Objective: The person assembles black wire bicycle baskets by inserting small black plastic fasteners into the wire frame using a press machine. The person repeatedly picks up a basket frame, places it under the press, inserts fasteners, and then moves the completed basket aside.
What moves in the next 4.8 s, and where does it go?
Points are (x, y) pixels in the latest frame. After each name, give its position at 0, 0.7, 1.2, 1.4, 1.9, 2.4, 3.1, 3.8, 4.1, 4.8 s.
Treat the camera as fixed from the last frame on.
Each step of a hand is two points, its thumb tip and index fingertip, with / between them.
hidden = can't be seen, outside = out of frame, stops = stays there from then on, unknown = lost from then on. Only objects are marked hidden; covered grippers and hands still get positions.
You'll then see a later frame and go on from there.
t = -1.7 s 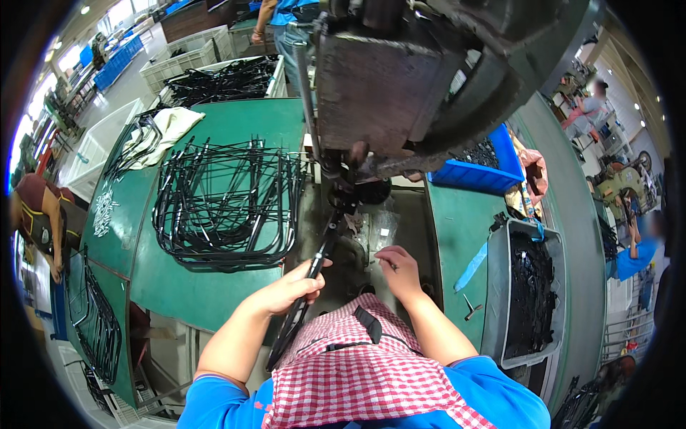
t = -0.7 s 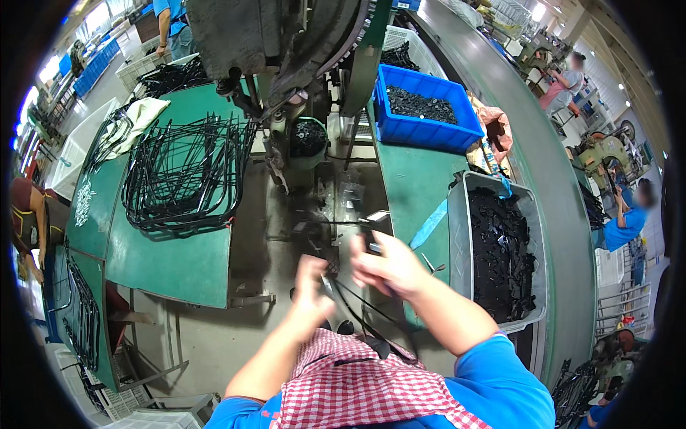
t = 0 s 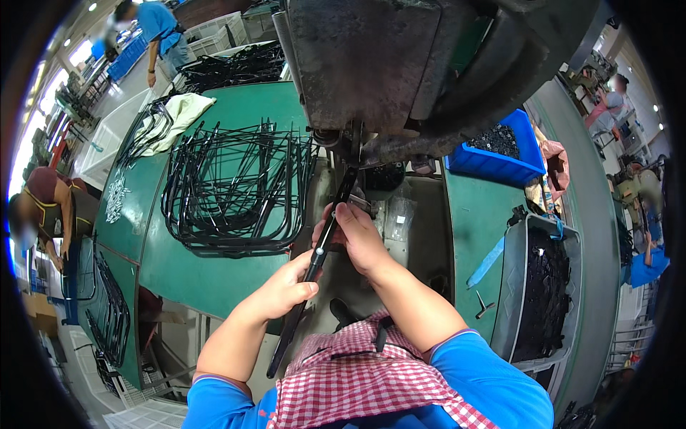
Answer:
black U-shaped wire basket frame: (314, 266) (315, 229) (313, 234) (327, 250) (359, 281) (376, 301) (353, 278) (304, 256) (305, 259) (309, 269)
flat black bracket plate: hidden hidden hidden hidden hidden hidden (481, 212) (349, 184) (351, 187) (350, 180)
left hand: (322, 288)/(330, 259) (319, 282)/(327, 271) (318, 294)/(324, 258) (310, 287)/(313, 255) (310, 283)/(315, 252) (329, 281)/(325, 253) stops
right hand: (340, 204)/(325, 216) (380, 172)/(384, 162) (376, 166)/(375, 157) (348, 178)/(351, 172) (483, 228)/(498, 212) (514, 278)/(523, 276) (479, 228)/(481, 226) (355, 200)/(360, 195) (357, 205)/(360, 199) (402, 236)/(402, 228)

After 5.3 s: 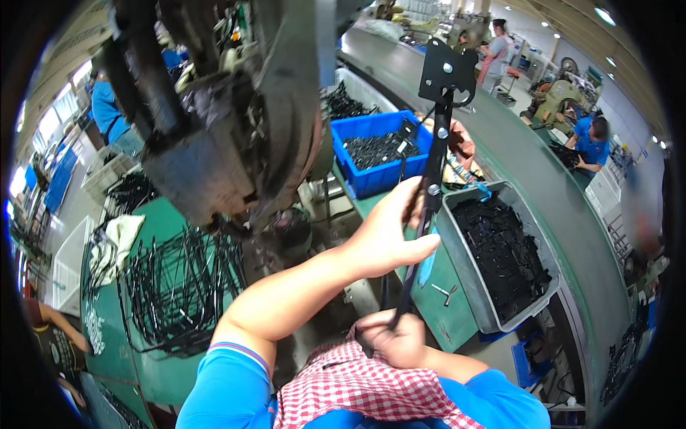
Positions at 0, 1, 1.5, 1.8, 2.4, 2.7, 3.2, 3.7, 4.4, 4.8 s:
black U-shaped wire basket frame: (420, 204) (397, 143) (375, 186) stops
black U-shaped wire basket frame: hidden hidden hidden (172, 301) (152, 302) (180, 340) (256, 355) (264, 329) (261, 321) (266, 319)
flat black bracket plate: (448, 73) (423, 112) hidden hidden hidden hidden hidden hidden hidden hidden
left hand: (440, 247)/(424, 180) (350, 185)/(349, 169) (364, 276)/(369, 261) (174, 331)/(168, 325) (121, 357)/(127, 348) (94, 385)/(100, 341) (255, 373)/(278, 344) (264, 321)/(281, 306) (265, 324)/(285, 310) (269, 346)/(283, 321)
right hand: (378, 342)/(366, 327) (442, 171)/(451, 165) (392, 252)/(384, 250) (274, 327)/(267, 319) (216, 307)/(218, 305) (254, 336)/(253, 332) (277, 295)/(267, 280) (257, 277)/(261, 275) (255, 277)/(262, 274) (304, 232)/(306, 229)

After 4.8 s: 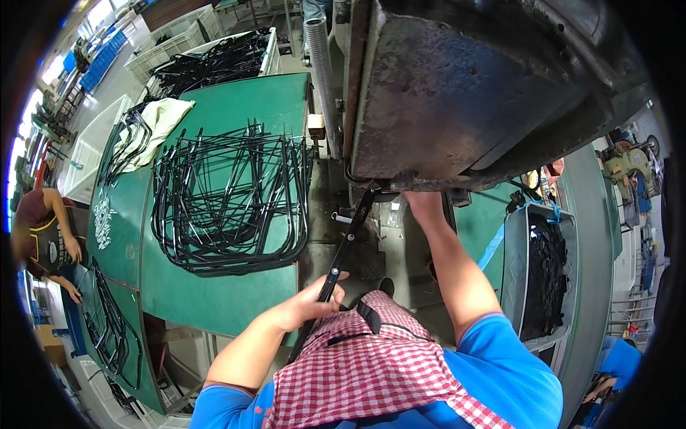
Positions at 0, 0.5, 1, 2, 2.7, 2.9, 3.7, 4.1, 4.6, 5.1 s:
black U-shaped wire basket frame: (333, 273) (333, 270) (327, 282) (383, 311) (329, 296) (324, 291) (331, 288) (330, 294) (369, 352) (439, 316)
flat black bracket plate: hidden hidden hidden hidden (373, 196) (362, 189) (363, 202) (358, 194) (192, 357) hidden
left hand: (331, 310)/(345, 276) (319, 316)/(337, 280) (310, 308)/(328, 275) (350, 308)/(344, 271) (333, 306)/(344, 271) (328, 302)/(342, 270) (339, 309)/(348, 273) (333, 327)/(345, 283) outside/(340, 413) (422, 349)/(394, 299)
right hand: (398, 182)/(397, 177) (405, 152)/(410, 141) (353, 195)/(355, 183) (525, 252)/(528, 245) (393, 180)/(390, 181) (376, 173)/(377, 175) (368, 174)/(374, 164) (410, 171)/(400, 177) (489, 255)/(442, 268) (447, 314)/(444, 305)

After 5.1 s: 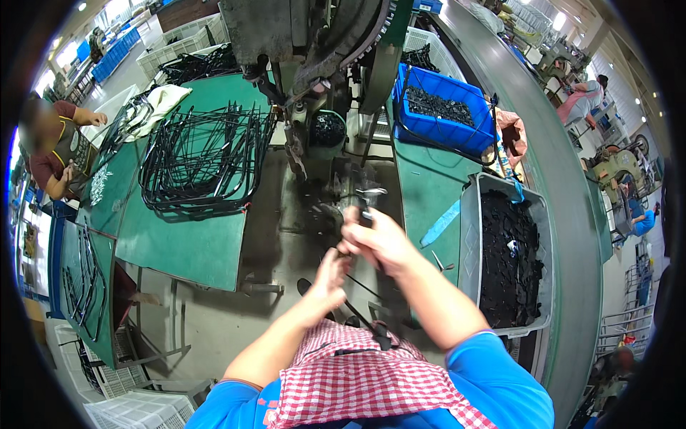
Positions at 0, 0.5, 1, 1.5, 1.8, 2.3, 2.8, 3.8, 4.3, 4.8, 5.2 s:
black U-shaped wire basket frame: (359, 252) (260, 199) (247, 179) (251, 187) (249, 187) (250, 187) (253, 195) (294, 243) (282, 222) (250, 193) (248, 188)
flat black bracket plate: hidden hidden hidden hidden hidden hidden hidden (482, 259) (423, 205) (293, 136) (293, 138)
left hand: (339, 286)/(323, 244) (269, 240)/(275, 204) (242, 221)/(256, 207) (241, 221)/(267, 208) (236, 220)/(263, 211) (240, 220)/(263, 211) (241, 222)/(262, 211) (261, 213)/(274, 198) (262, 218)/(274, 205) (249, 220)/(267, 217) (248, 215)/(269, 213)
right hand: (350, 229)/(351, 224) (261, 156)/(263, 170) (260, 146)/(261, 161) (333, 148)/(334, 154) (324, 134)/(330, 120) (333, 130)/(340, 118) (288, 130)/(294, 126) (481, 265)/(491, 263) (441, 192)/(436, 189) (306, 118)/(305, 118) (307, 117)/(310, 113)

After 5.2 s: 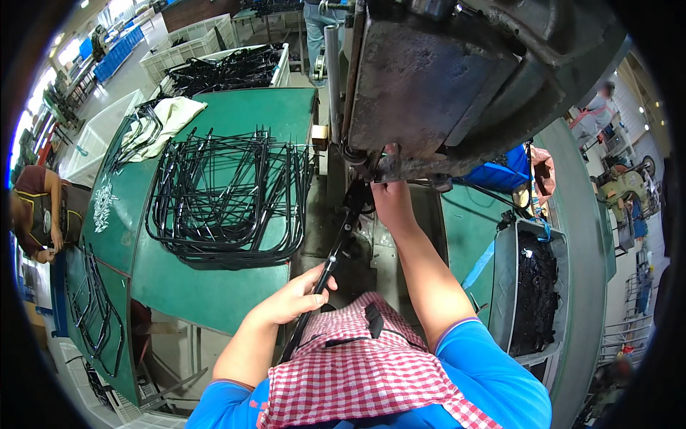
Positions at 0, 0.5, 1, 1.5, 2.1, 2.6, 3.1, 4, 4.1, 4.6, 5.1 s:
black U-shaped wire basket frame: (326, 270) (323, 272) (374, 316) (593, 233) (528, 156) (511, 145) (510, 158) stops
black U-shaped wire basket frame: hidden hidden hidden hidden hidden hidden hidden (210, 204) (208, 206) (220, 247) (316, 309)
flat black bracket plate: (359, 195) (354, 202) (424, 247) (636, 153) (565, 141) (534, 128) hidden hidden hidden hidden hidden
left hand: (328, 300)/(337, 283) (324, 299)/(332, 286) (340, 351)/(362, 302) (548, 269)/(556, 197) (441, 159)/(443, 145) (433, 163)/(425, 140) (444, 177)/(437, 155) (159, 238)/(161, 239) (153, 230)/(159, 229) (99, 265)/(145, 208) (315, 334)/(337, 293)
right hand: (376, 172)/(378, 166) (403, 197)/(409, 180) (392, 306)/(385, 302) (495, 335)/(489, 321) (545, 205)/(541, 206) (526, 190)/(533, 177) (520, 184)/(535, 171) (262, 225)/(274, 217) (261, 226)/(270, 224) (302, 266)/(304, 260) (390, 190)/(391, 183)

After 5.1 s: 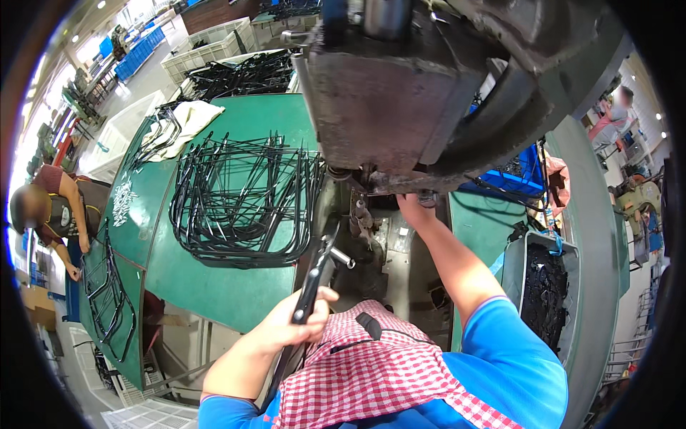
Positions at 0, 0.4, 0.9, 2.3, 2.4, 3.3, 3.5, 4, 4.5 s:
black U-shaped wire basket frame: (303, 311) (340, 282) (334, 271) (350, 285) (358, 283) (352, 291) (346, 290) (344, 298) (323, 285)
flat black bracket plate: hidden hidden hidden hidden hidden hidden hidden (525, 245) (358, 199)
left hand: (301, 334)/(329, 297) (349, 295)/(364, 272) (343, 281)/(362, 260) (326, 311)/(326, 274) (333, 312)/(328, 275) (330, 306)/(330, 272) (323, 305)/(326, 272) (326, 307)/(331, 274) (326, 301)/(338, 276)
right hand: (398, 198)/(400, 191) (394, 193)/(394, 185) (382, 209)/(383, 202) (517, 242)/(525, 234) (528, 257)/(537, 254) (516, 273)/(520, 277) (509, 270)/(522, 262) (525, 250)/(529, 244) (373, 186)/(373, 188)

